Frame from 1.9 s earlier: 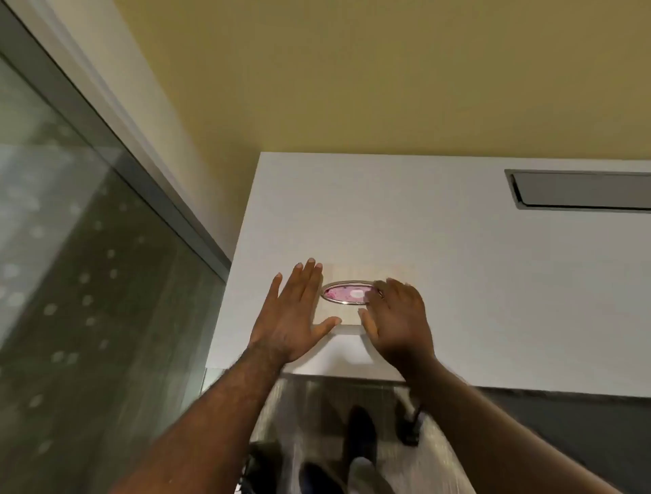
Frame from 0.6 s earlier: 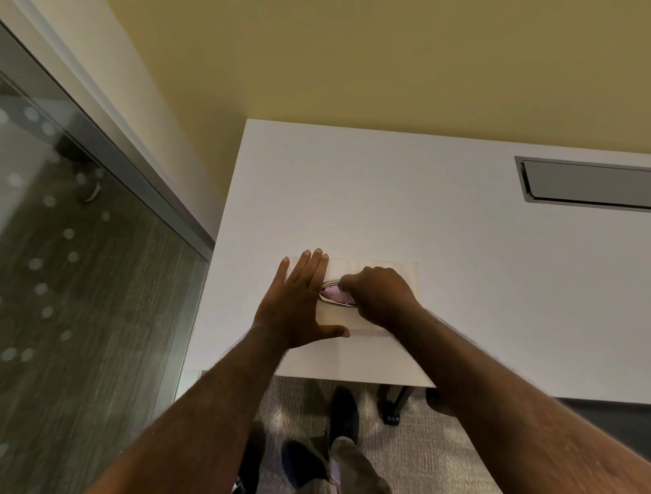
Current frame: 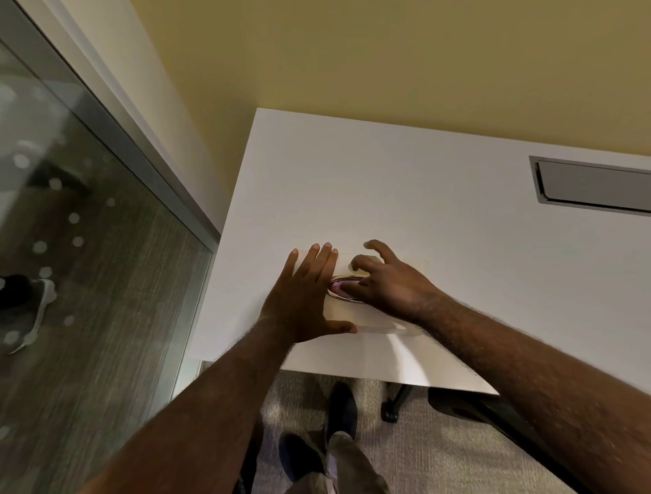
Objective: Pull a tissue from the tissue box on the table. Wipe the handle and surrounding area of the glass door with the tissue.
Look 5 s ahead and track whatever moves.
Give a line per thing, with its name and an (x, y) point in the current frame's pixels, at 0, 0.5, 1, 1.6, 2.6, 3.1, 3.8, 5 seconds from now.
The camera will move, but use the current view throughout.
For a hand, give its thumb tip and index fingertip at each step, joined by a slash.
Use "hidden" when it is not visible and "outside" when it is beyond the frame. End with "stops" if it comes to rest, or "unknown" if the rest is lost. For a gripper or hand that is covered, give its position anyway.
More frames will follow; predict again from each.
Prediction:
left hand: (355, 325)/(332, 253) (356, 323)/(333, 253) (355, 325)/(331, 254) (356, 321)/(334, 246) outside unknown
right hand: (343, 286)/(350, 273) (358, 286)/(353, 281) (373, 295)/(362, 272) (405, 298)/(380, 277) outside unknown

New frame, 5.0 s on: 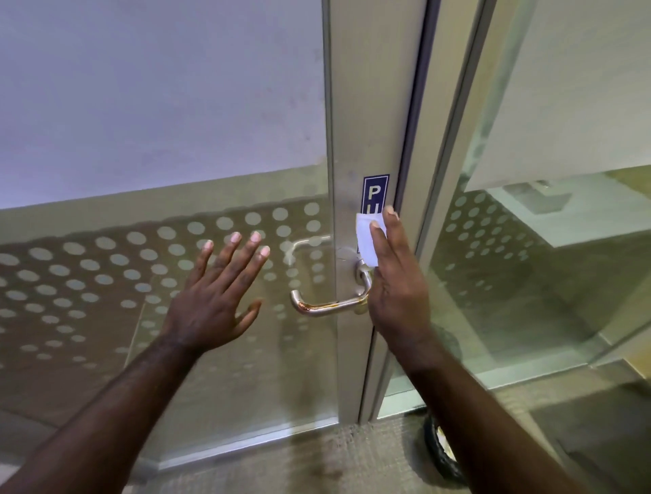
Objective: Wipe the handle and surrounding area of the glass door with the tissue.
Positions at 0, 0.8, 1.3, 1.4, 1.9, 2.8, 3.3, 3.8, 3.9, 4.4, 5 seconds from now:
white tissue: (368, 237) (353, 195) (348, 186) (344, 209) (344, 190) (368, 194) (307, 201) (391, 276) (402, 273) (367, 281) (363, 292)
right hand: (389, 249)/(379, 218) (356, 230)/(352, 191) (361, 217)/(361, 179) (354, 243)/(358, 205) (351, 228)/(361, 188) (296, 209)/(349, 180) (324, 239)/(305, 203) (410, 310)/(397, 277) (418, 306)/(407, 275) (391, 314)/(365, 283) (383, 304)/(360, 284)

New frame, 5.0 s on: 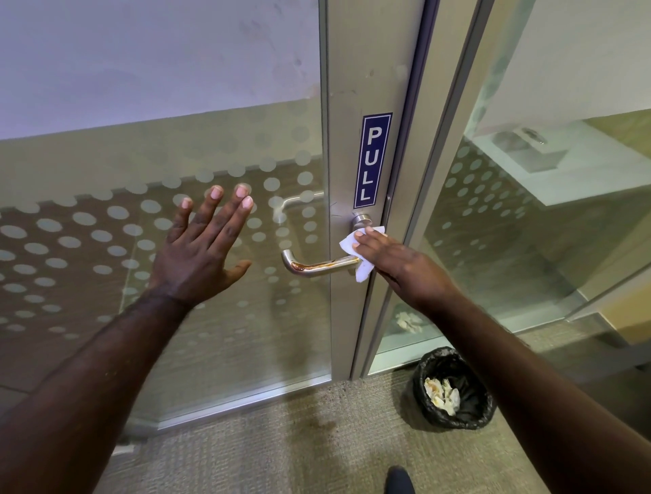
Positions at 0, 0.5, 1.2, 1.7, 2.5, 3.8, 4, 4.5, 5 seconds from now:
white tissue: (360, 251) (352, 259) (302, 268) (292, 255) (309, 257) (301, 267) (323, 265) (359, 248) (415, 300)
right hand: (381, 263)/(357, 242) (358, 265)/(352, 247) (296, 273)/(299, 253) (288, 266)/(286, 253) (291, 274)/(293, 263) (319, 270)/(310, 266) (342, 264)/(330, 259) (369, 263)/(358, 256) (425, 313)/(413, 294)

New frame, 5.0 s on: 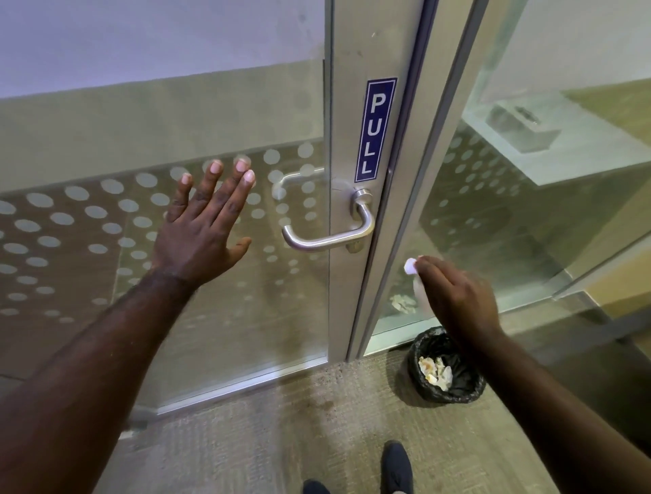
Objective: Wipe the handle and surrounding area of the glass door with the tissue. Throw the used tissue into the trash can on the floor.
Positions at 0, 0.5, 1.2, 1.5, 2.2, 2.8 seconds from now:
white tissue: (414, 275) (429, 373) (534, 369) (534, 377) (510, 369) (465, 351)
left hand: (245, 235)/(240, 168) (334, 387)/(331, 332) (551, 383)/(528, 366) (554, 382)/(540, 361) (521, 378)/(521, 370) (466, 353)/(451, 330)
right hand: (425, 287)/(413, 267) (440, 372)/(434, 353) (573, 383)/(570, 376) (580, 395)/(569, 382) (540, 382)/(531, 361) (481, 365)/(472, 345)

